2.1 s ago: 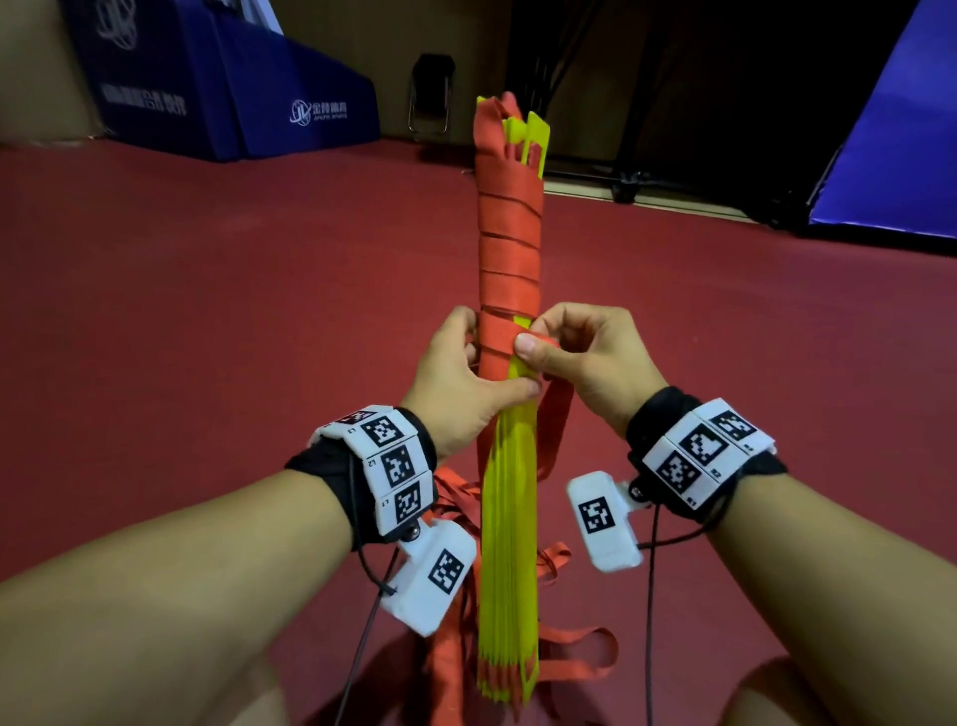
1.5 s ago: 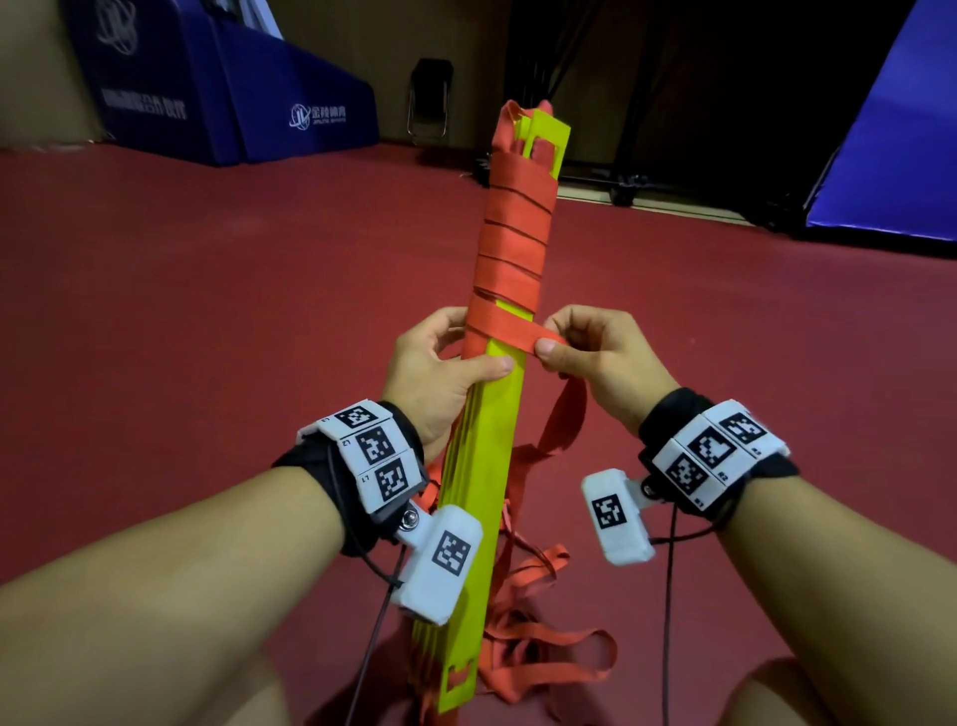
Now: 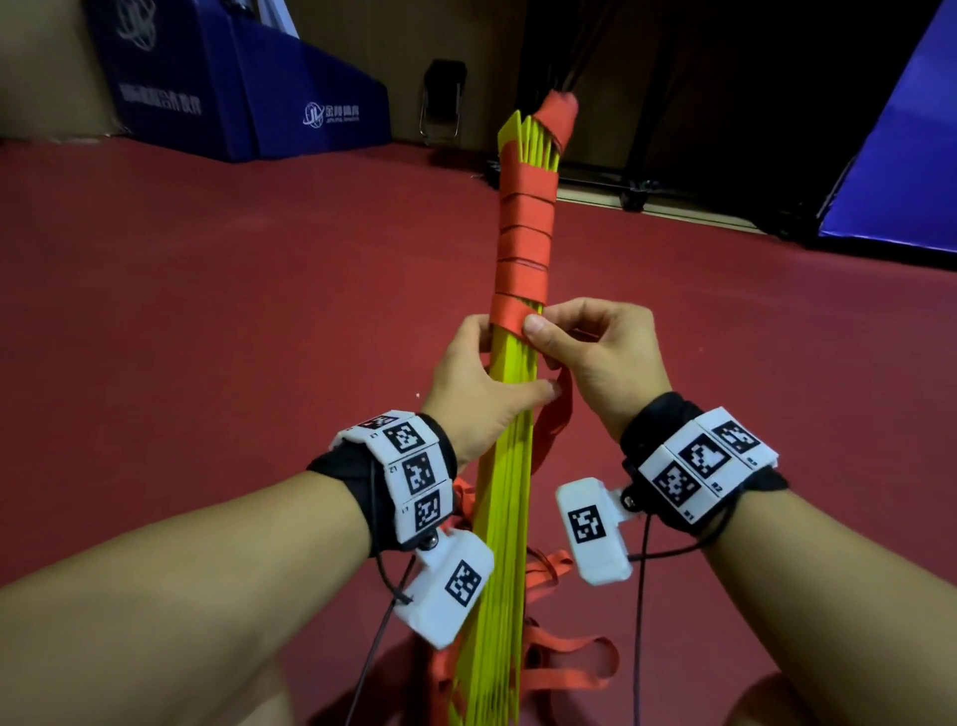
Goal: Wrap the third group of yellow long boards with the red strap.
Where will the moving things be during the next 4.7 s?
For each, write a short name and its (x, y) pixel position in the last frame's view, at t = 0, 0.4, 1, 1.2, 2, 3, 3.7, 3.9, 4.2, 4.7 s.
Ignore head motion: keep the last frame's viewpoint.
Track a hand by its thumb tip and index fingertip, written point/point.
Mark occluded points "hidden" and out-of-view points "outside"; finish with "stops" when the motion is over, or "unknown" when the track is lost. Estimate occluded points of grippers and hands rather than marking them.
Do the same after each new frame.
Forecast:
red strap: (517, 317) (529, 319) (529, 327) (528, 337) (524, 327) (524, 341) (522, 338) (522, 337) (522, 341) (524, 359)
left hand: (567, 377)/(522, 327) (539, 364)/(533, 327) (518, 352)/(529, 341) (513, 352)/(523, 344) (501, 340)/(509, 336) (543, 386)/(537, 342) (518, 365)/(518, 338) (519, 362)/(522, 338) (522, 363)/(526, 341) (521, 381)/(527, 359)
right hand: (529, 322)/(537, 334) (541, 333)/(549, 352) (549, 347)/(552, 360) (545, 360)/(546, 370) (532, 338)/(545, 343) (538, 344)/(542, 344) (528, 354)/(547, 385) (531, 350)/(548, 372) (531, 353)/(549, 370) (527, 362)/(547, 385)

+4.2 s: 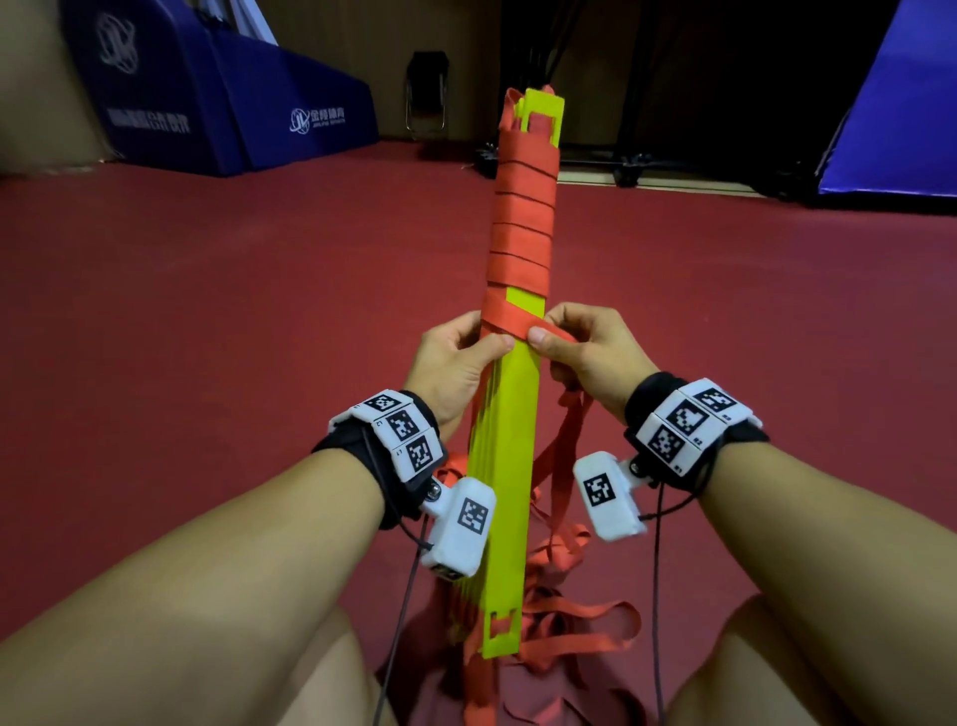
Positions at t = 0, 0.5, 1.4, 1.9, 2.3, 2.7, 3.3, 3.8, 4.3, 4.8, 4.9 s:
bundle of long yellow boards: (513, 377) (521, 392) (500, 409) (505, 410) (511, 388) (500, 388) (494, 392) (491, 390) (511, 386) (508, 400) (507, 404)
red strap: (517, 320) (521, 338) (515, 353) (512, 344) (511, 338) (511, 339) (511, 332) (509, 322) (528, 324) (519, 339) (520, 337)
left hand: (519, 341)/(521, 320) (520, 359)/(524, 338) (521, 388)/(525, 356) (515, 379)/(513, 344) (534, 348)/(528, 340) (514, 322)/(512, 326) (497, 317)/(501, 325) (487, 312)/(482, 325) (526, 335)/(538, 335) (533, 391)/(502, 337) (521, 388)/(503, 341)
right hand: (527, 331)/(545, 346) (524, 340)/(545, 361) (526, 360)/(537, 389) (526, 340)/(551, 371) (520, 338)/(541, 367) (526, 343)/(533, 366) (524, 340)/(542, 379) (522, 328)/(515, 365) (521, 320)/(538, 358) (528, 345)/(536, 360) (529, 339)/(541, 359)

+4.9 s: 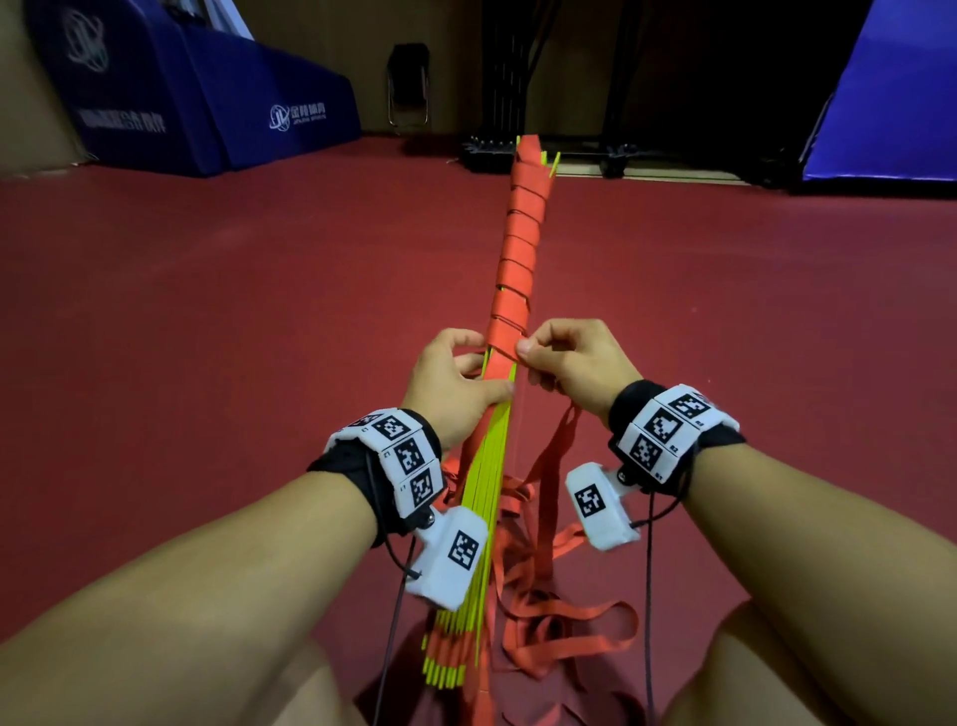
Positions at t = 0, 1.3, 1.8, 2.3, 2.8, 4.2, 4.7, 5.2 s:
bundle of long yellow boards: (495, 412) (484, 401) (483, 400) (487, 397) (478, 395) (493, 393) (500, 391) (490, 385)
red strap: (507, 341) (499, 340) (499, 341) (509, 344) (496, 333) (498, 323) (506, 340) (508, 357)
left hand: (509, 394)/(489, 346) (501, 323)/(487, 331) (495, 324)/(483, 330) (494, 324)/(483, 330) (480, 313)/(476, 323) (476, 314)/(499, 325) (498, 320)/(494, 336) (505, 345)/(493, 338)
right hand: (516, 343)/(529, 363) (501, 343)/(529, 378) (510, 349)/(517, 374) (511, 385)/(531, 380) (510, 329)/(544, 374) (512, 332)/(522, 341) (505, 348)/(517, 357) (513, 370)/(519, 377)

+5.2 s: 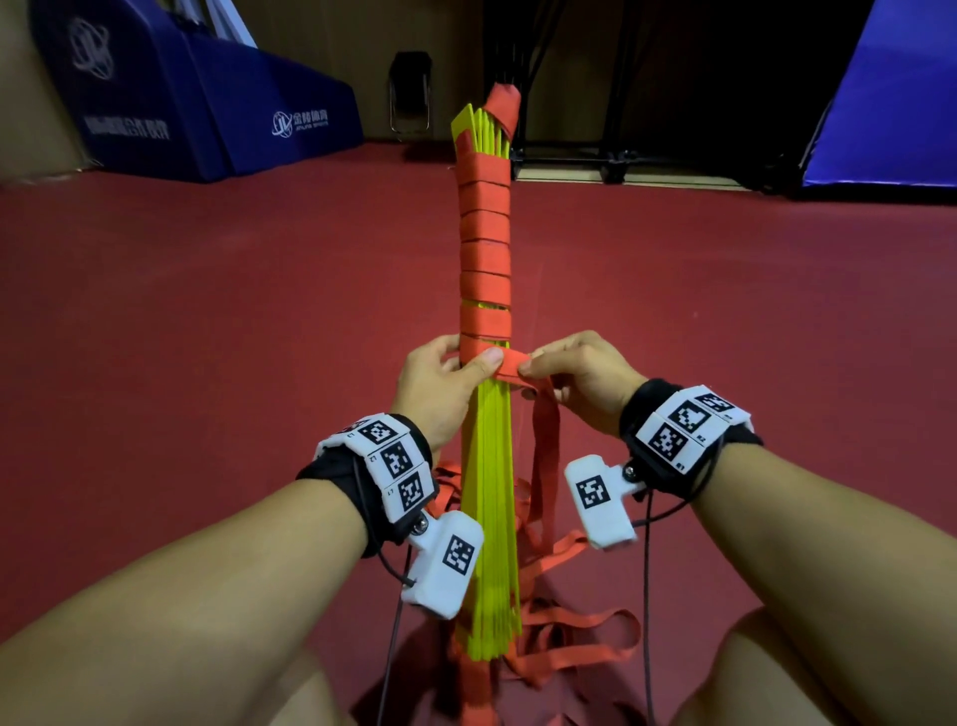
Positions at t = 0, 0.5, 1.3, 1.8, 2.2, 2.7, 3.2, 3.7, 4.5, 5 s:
red strap: (508, 364) (498, 355) (503, 344) (506, 336) (502, 338) (501, 331) (506, 330) (501, 332) (498, 333) (492, 332)
left hand: (505, 352)/(493, 344) (516, 387)/(504, 351) (501, 354)/(503, 338) (495, 343)/(504, 338) (485, 342)/(495, 351) (479, 336)/(495, 355) (490, 336)/(504, 351) (480, 335)/(499, 349) stops
right hand: (513, 377)/(520, 383) (508, 361)/(526, 378) (514, 349)/(522, 366) (511, 339)/(532, 355) (516, 343)/(532, 350) (513, 349)/(521, 327) (538, 298)/(546, 306) (549, 351)/(531, 321) (534, 333)/(534, 373) (548, 305)/(547, 345)

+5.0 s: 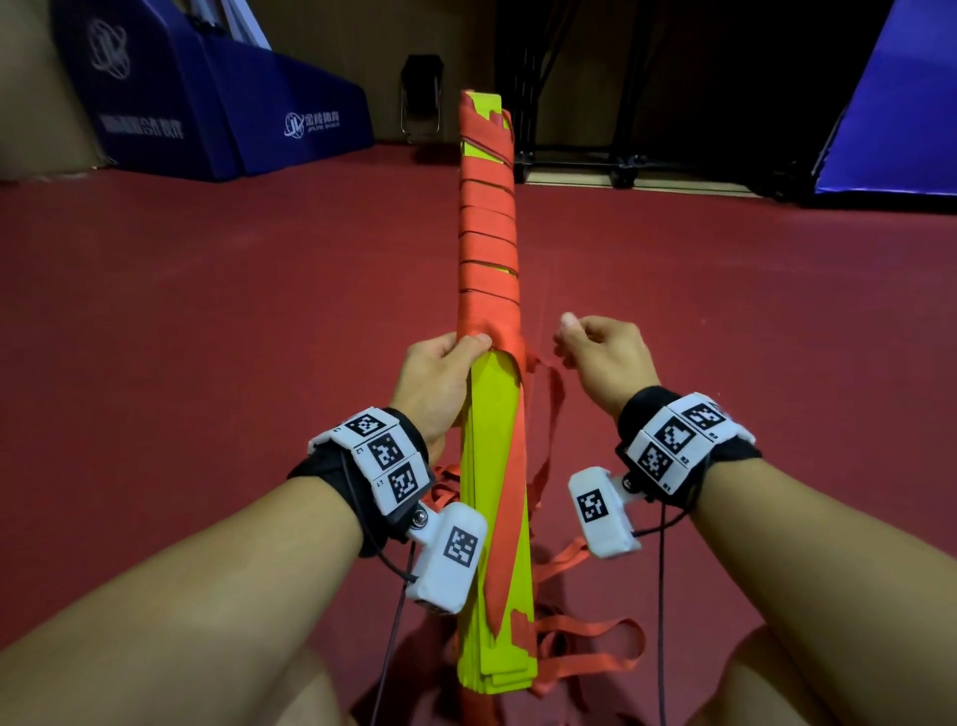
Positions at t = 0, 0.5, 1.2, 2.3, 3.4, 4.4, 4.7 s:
red strap: (502, 337) (505, 333) (506, 335) (498, 341) (495, 328) (503, 364) (503, 362)
left hand: (485, 339)/(496, 354) (486, 335)/(495, 355) (489, 337)/(506, 356) (535, 363)/(487, 333) (493, 337)/(492, 327) (490, 368)/(473, 319) (489, 368)/(481, 334)
right hand: (559, 310)/(556, 350) (521, 390)/(528, 379) (538, 326)/(521, 349) (518, 355)/(523, 374) (500, 354)/(511, 356) (521, 376)/(512, 369) (514, 369)/(508, 378)

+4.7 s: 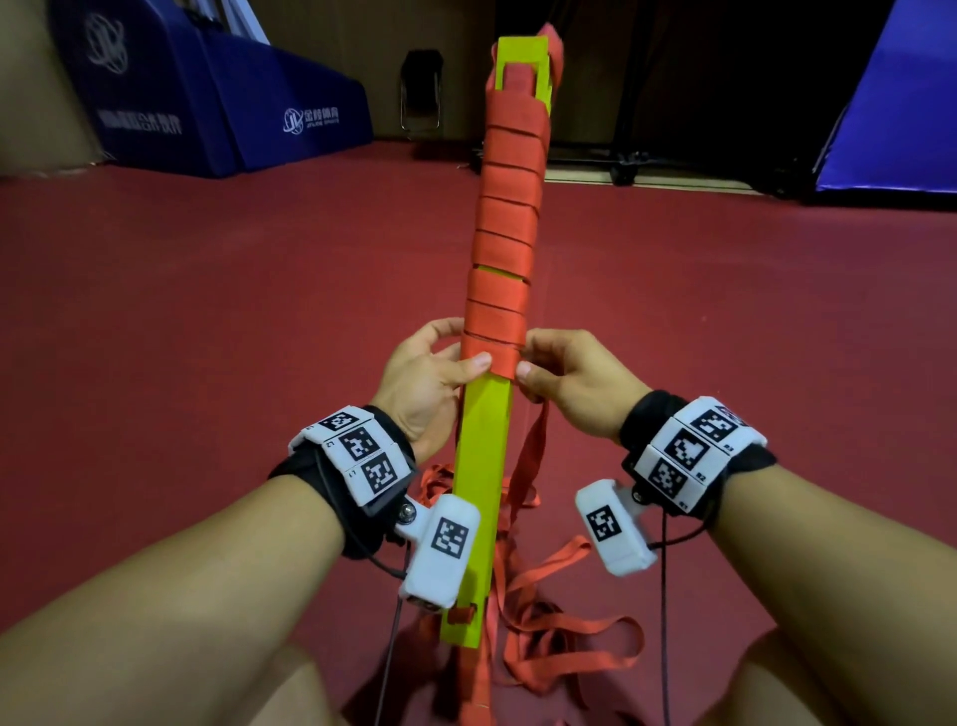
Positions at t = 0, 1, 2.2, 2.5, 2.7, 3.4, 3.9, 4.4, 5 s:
bundle of long yellow boards: (489, 382) (507, 369) (515, 373) (513, 376) (507, 377) (492, 376) (491, 378) (478, 357) (472, 367)
red strap: (501, 359) (508, 337) (519, 340) (521, 334) (509, 341) (498, 349) (491, 342) (480, 342) (489, 386)
left hand: (487, 365)/(479, 331) (524, 365)/(508, 334) (493, 341)/(507, 335) (501, 325)/(521, 339) (498, 328)/(514, 338) (469, 327)/(478, 341) (468, 324)/(479, 350) (519, 341)/(496, 356) (492, 355)/(490, 359)
right hand: (513, 366)/(506, 375) (512, 338)/(544, 366) (503, 347)/(544, 359) (504, 341)/(539, 358) (513, 341)/(526, 351) (515, 352)/(522, 372) (514, 341)/(526, 357) (497, 367)/(514, 376) (499, 384)/(503, 389)

